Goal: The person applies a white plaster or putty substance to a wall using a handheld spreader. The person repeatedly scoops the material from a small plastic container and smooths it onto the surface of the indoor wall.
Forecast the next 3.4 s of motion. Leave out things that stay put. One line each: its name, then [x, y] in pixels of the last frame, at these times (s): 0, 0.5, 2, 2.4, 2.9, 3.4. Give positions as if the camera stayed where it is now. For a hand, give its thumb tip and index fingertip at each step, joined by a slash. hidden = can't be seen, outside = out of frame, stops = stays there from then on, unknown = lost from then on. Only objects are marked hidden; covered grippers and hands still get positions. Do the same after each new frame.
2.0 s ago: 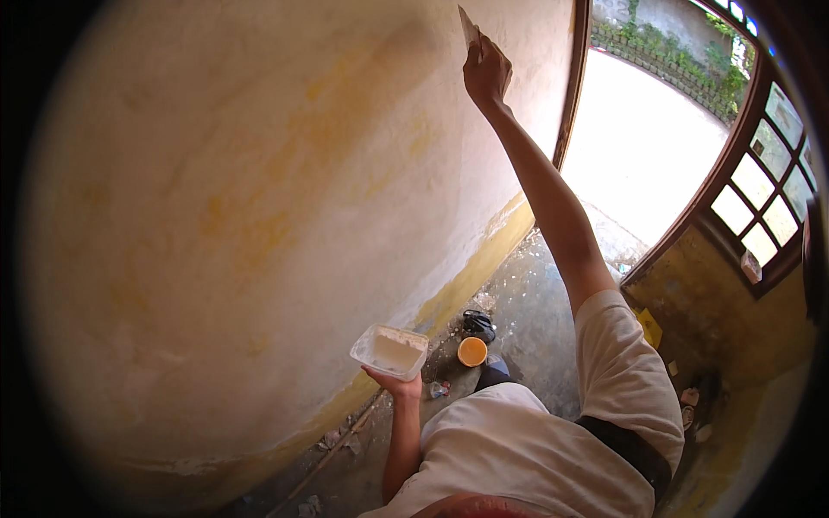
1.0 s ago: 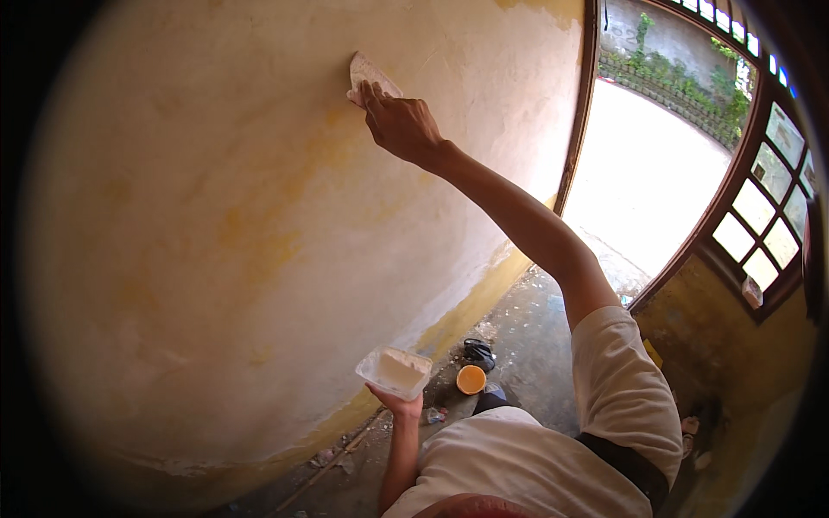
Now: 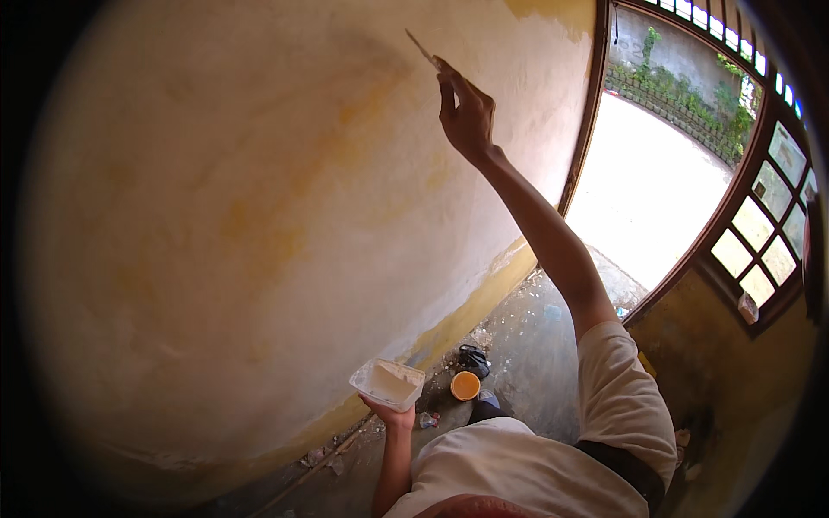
pink plastic putty spreader: [426, 53] [389, 121] [495, 83] [350, 189] [415, 140] [493, 138]
right hand: [440, 81]/[438, 63] [422, 127]/[411, 111] [489, 97]/[492, 82] [377, 198]/[360, 180] [411, 170]/[413, 144] [494, 151]/[496, 137]

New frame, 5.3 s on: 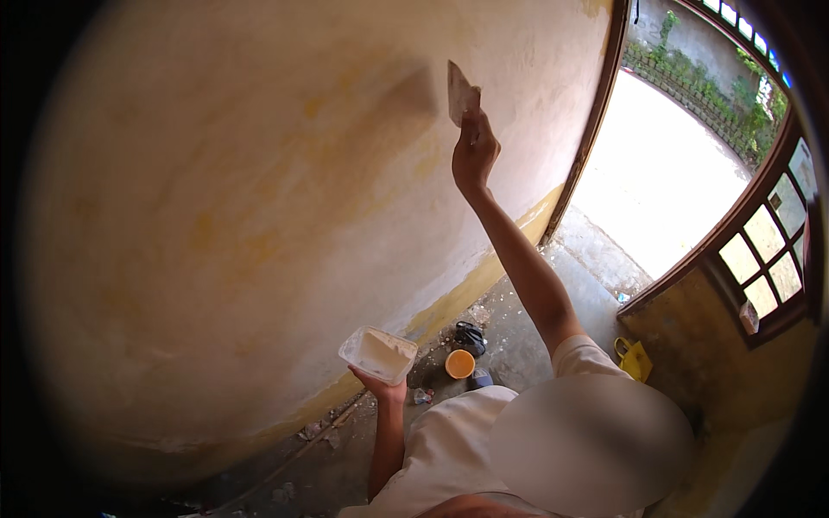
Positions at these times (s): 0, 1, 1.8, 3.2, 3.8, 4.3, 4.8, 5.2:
pink plastic putty spreader: [461, 95] [404, 118] [350, 234] [454, 307] [486, 262] [465, 130] [544, 126] [434, 194]
small plastic container of putty: [378, 355] [375, 363] [381, 354] [446, 317] [454, 296] [425, 317] [420, 325] [415, 328]
left hand: [349, 359]/[364, 337] [345, 368]/[362, 345] [350, 355]/[366, 336] [417, 308]/[440, 294] [462, 303]/[450, 282] [397, 317]/[411, 300] [396, 319]/[413, 308] [389, 324]/[406, 312]
right hand: [464, 119]/[465, 102] [406, 155]/[409, 130] [381, 246]/[376, 232] [467, 310]/[470, 309] [499, 272]/[498, 261] [455, 166]/[464, 136] [545, 135]/[546, 129] [459, 210]/[458, 193]

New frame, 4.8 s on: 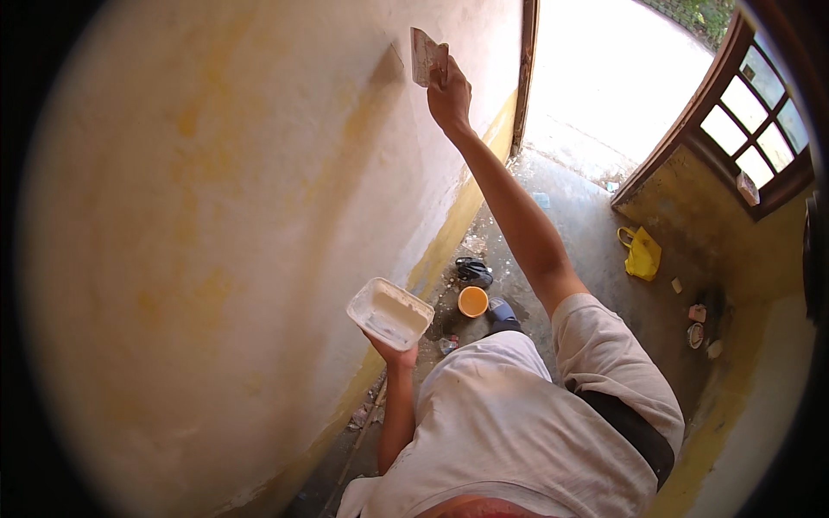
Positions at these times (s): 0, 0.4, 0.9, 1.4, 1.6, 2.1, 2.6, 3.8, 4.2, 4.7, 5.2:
pink plastic putty spreader: [427, 58] [326, 202] [337, 160] [356, 122] [316, 231] [297, 132] [401, 283] [417, 273] [409, 291] [418, 299] [429, 299]
small plastic container of putty: [390, 313] [387, 317] [387, 323] [387, 324] [386, 323] [393, 316] [390, 308] [415, 294] [414, 300] [422, 294] [430, 301]
left hand: [364, 318]/[377, 299] [360, 324]/[373, 304] [361, 330]/[372, 310] [363, 334]/[372, 313] [364, 333]/[372, 313] [369, 326]/[377, 306] [359, 322]/[374, 292] [379, 305]/[400, 273] [386, 307]/[403, 280] [392, 302]/[407, 279] [393, 305]/[419, 280]
right hand: [432, 69]/[433, 60] [362, 204]/[350, 189] [350, 186]/[341, 164] [358, 152]/[356, 127] [342, 239]/[326, 220] [311, 166]/[299, 140] [410, 278]/[422, 277] [426, 274]/[429, 272] [419, 293]/[427, 291] [427, 296]/[433, 293] [434, 294]/[440, 296]

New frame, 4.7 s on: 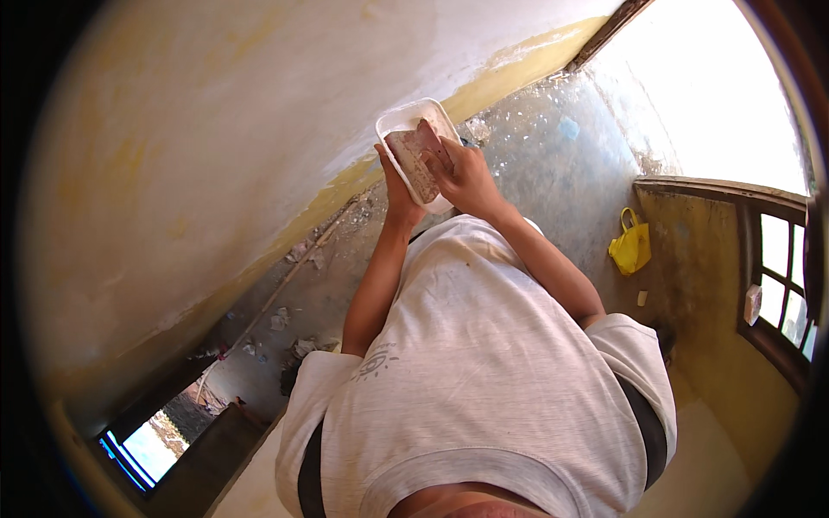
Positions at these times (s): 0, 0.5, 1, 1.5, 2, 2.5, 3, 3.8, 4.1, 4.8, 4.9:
pink plastic putty spreader: [416, 158] [426, 163] [429, 167] [440, 158] [492, 80] hidden hidden hidden hidden hidden hidden
small plastic container of putty: [420, 153] [425, 165] [427, 168] [426, 164] [423, 143] [416, 142] [398, 155] [381, 154] [372, 159] stops
left hand: [380, 147]/[410, 128] [378, 151]/[424, 135] [381, 154]/[427, 138] [382, 150]/[427, 135] [384, 140]/[416, 113] [367, 138]/[403, 117] [350, 145]/[382, 123] [334, 156]/[365, 127] [327, 158]/[357, 129] [332, 161]/[359, 135] [330, 163]/[356, 137]
right hand: [428, 159]/[437, 159] [436, 160]/[441, 165] [441, 162]/[442, 170] [462, 145]/[446, 147] [519, 94]/[509, 77] unknown

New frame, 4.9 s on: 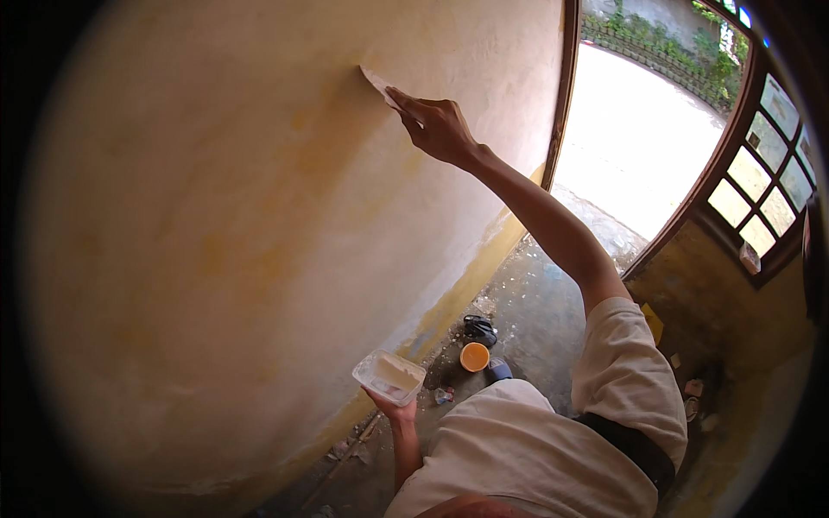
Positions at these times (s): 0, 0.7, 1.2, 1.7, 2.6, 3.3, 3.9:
pink plastic putty spreader: [380, 85] [383, 78] [437, 83] [462, 104] [383, 171] [362, 198] [426, 136]
right hand: [405, 106]/[395, 86] [400, 106]/[393, 89] [432, 111]/[434, 90] [462, 112]/[460, 111] [405, 175]/[402, 160] [393, 199]/[384, 187] [437, 151]/[437, 137]

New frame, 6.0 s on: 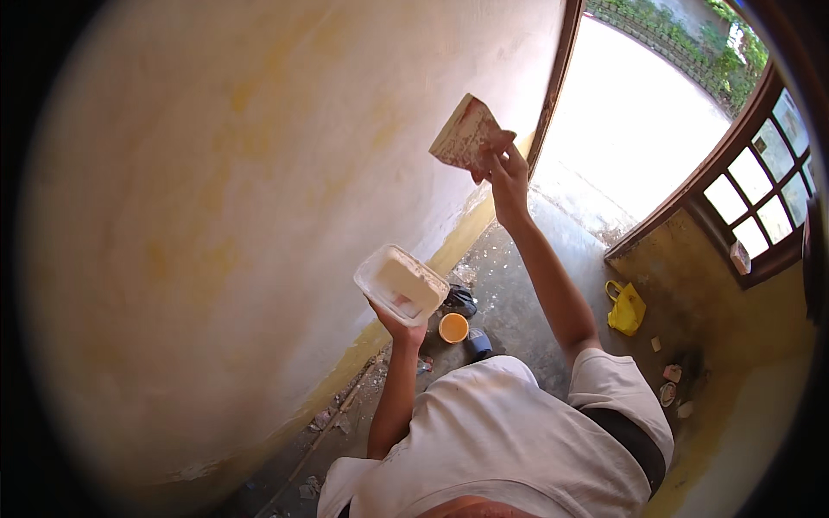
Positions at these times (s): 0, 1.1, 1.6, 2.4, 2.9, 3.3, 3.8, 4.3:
pink plastic putty spreader: [469, 137] [306, 96] [400, 71] [349, 158] [397, 118] [460, 88] [472, 106] [457, 126]
small plastic container of putty: [402, 285] [381, 319] [381, 325] stops
left hand: [370, 291]/[385, 272] [355, 324]/[370, 304] [356, 328]/[371, 309] [357, 331]/[371, 312] stops
right hand: [482, 145]/[482, 146] [323, 130]/[311, 106] [394, 101]/[395, 79] [369, 171]/[360, 159] [398, 144]/[396, 126] [461, 95]/[460, 93] [464, 123]/[474, 108] [461, 135]/[458, 138]

